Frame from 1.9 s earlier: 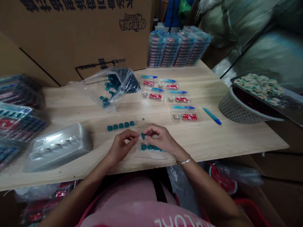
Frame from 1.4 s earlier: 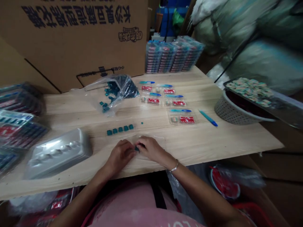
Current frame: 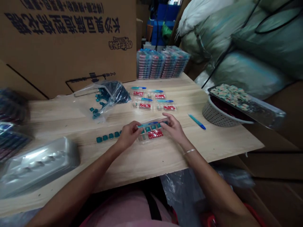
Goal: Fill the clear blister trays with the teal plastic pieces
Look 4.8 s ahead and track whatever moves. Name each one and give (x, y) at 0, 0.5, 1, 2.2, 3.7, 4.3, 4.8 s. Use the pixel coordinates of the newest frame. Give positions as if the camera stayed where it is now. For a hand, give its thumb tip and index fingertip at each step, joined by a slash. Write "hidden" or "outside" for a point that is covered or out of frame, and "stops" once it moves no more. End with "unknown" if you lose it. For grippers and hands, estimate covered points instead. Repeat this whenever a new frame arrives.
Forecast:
clear blister tray with teal pieces: (151, 127) (151, 125) (151, 124) (154, 134) stops
clear tray with red packet and blue pen: (151, 132) (151, 132) (151, 128) (155, 141) stops
teal square plastic piece: (153, 127) (152, 125) (152, 127) (155, 140) hidden hidden (175, 139)
left hand: (140, 130)/(140, 128) (141, 124)/(140, 121) (140, 125)/(142, 122) (153, 149)/(148, 127) (151, 146)/(149, 127) (151, 147)/(150, 128) (149, 146)/(149, 128)
right hand: (160, 124)/(161, 114) (159, 122)/(161, 115) (158, 121)/(161, 113) (167, 128)/(169, 124) (151, 146)/(149, 146) (151, 145)/(151, 147) (177, 142)/(176, 145)

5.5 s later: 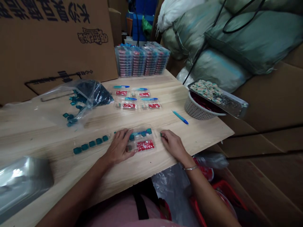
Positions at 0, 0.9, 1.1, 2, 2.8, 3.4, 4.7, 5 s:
teal square plastic piece: (162, 134) (162, 135) (162, 136) (166, 142) (140, 159) hidden (134, 171) (135, 170)
left hand: (135, 149)/(135, 130) (135, 150)/(135, 131) (135, 150)/(135, 131) (141, 158)/(138, 135) (138, 161)/(143, 157) (136, 170)/(148, 160) (132, 171)/(132, 173) (133, 171)/(135, 170)
right hand: (163, 137)/(160, 136) (164, 135)/(162, 137) (165, 136)/(161, 136) (166, 142)/(163, 140) (144, 162)/(142, 155) (145, 167)/(139, 165) (137, 175)/(130, 171) (138, 171)/(130, 169)

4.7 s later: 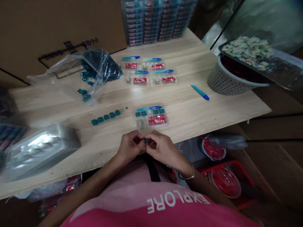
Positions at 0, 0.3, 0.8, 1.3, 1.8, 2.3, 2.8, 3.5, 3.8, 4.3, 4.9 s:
clear blister tray with teal pieces: (150, 115) (150, 115) (150, 115) (150, 115) (150, 115) (152, 114) (150, 113) (135, 111) (136, 113) (148, 116) (148, 115)
teal square plastic piece: (138, 114) (138, 114) (138, 114) (138, 114) (138, 114) hidden hidden (122, 115) (123, 117) hidden hidden
teal square plastic piece: (145, 141) (146, 140) hidden hidden hidden (162, 133) (177, 110) (163, 112) (157, 113) (147, 114) (147, 115)
left hand: (143, 141)/(143, 142) (145, 141)/(145, 140) (146, 138)/(146, 139) (147, 138)/(146, 141) (147, 138)/(147, 143) (147, 129)/(146, 116) (146, 128)/(143, 114) (136, 127)/(130, 107) (136, 131)/(132, 108) (147, 134)/(146, 114) (146, 134)/(146, 115)
right hand: (148, 145)/(142, 141) (149, 141)/(141, 139) (145, 144)/(143, 141) (151, 143)/(147, 140) (151, 145)/(147, 145) (163, 136)/(164, 140) (177, 112)/(178, 115) (149, 116)/(147, 118) (149, 114)/(148, 114) (162, 117)/(160, 113) (160, 117)/(157, 111)

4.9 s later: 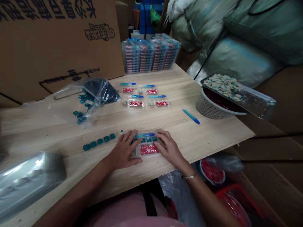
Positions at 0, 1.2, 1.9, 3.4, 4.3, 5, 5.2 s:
clear blister tray with teal pieces: (144, 143) (149, 136) (144, 140) (144, 140) (148, 137) (144, 147) (133, 151)
clear tray with red packet and blue pen: (146, 146) (150, 140) (146, 143) (146, 143) (149, 140) (146, 148) (135, 153)
clear blister tray with teal pieces: (100, 141) (109, 151) (104, 180) (122, 128) (154, 129) (147, 137) (135, 142)
clear tray with red packet and blue pen: (133, 102) (133, 102) (124, 124) (123, 133) (154, 134) (150, 140) (138, 145)
teal square plastic piece: (143, 141) (154, 133) (152, 135) hidden hidden hidden hidden
left hand: (142, 162)/(142, 140) (102, 174)/(104, 167) (88, 207)/(93, 202) (109, 129)/(108, 123) (103, 144)/(103, 135) (143, 155)/(136, 139) (131, 153)/(114, 142)
right hand: (156, 142)/(153, 136) (156, 150)/(155, 133) (118, 150)/(115, 141) (122, 128)/(122, 122) (157, 145)/(147, 123) (155, 149)/(147, 129) (136, 155)/(138, 132)

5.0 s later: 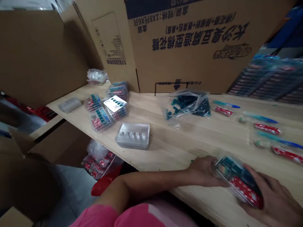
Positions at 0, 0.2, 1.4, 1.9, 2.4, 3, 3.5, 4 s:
clear blister tray with teal pieces: (237, 182) (215, 173) (191, 151) (190, 151) (188, 151) (192, 149) (194, 151) (194, 150)
clear tray with red packet and blue pen: (238, 185) (217, 177) (190, 156) (189, 156) (188, 155) (191, 154) stops
clear blister tray with teal pieces: (235, 173) (214, 164) hidden (99, 118) stops
clear tray with red packet and blue pen: (238, 179) (215, 170) hidden (98, 120) stops
left hand: (233, 189)/(223, 164) (218, 174)/(192, 147) unknown
right hand: (240, 195)/(244, 164) (212, 179)/(226, 158) (187, 163)/(192, 147) (187, 163)/(192, 147) (186, 163)/(190, 147) (188, 162)/(191, 146) (189, 164)/(192, 147) (189, 165)/(191, 148)

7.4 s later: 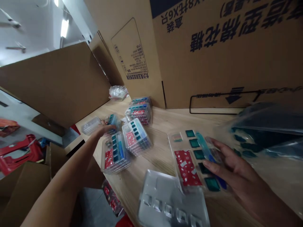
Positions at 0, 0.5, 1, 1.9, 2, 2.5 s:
clear blister tray with teal pieces: (196, 159) (198, 163) (195, 163) (160, 143) (158, 145) (159, 152)
clear tray with red packet and blue pen: (192, 164) (194, 168) (191, 169) (158, 146) (157, 148) (157, 155)
teal square plastic piece: (190, 134) (192, 138) (189, 138) (158, 133) (156, 134) (159, 141)
teal square plastic piece: (199, 154) (202, 159) (198, 159) (161, 141) (160, 142) (161, 151)
right hand: (203, 158)/(203, 139) (205, 162)/(205, 144) (201, 164)/(201, 143) (162, 143)/(163, 134) (161, 144)/(163, 135) (162, 156)/(164, 148)

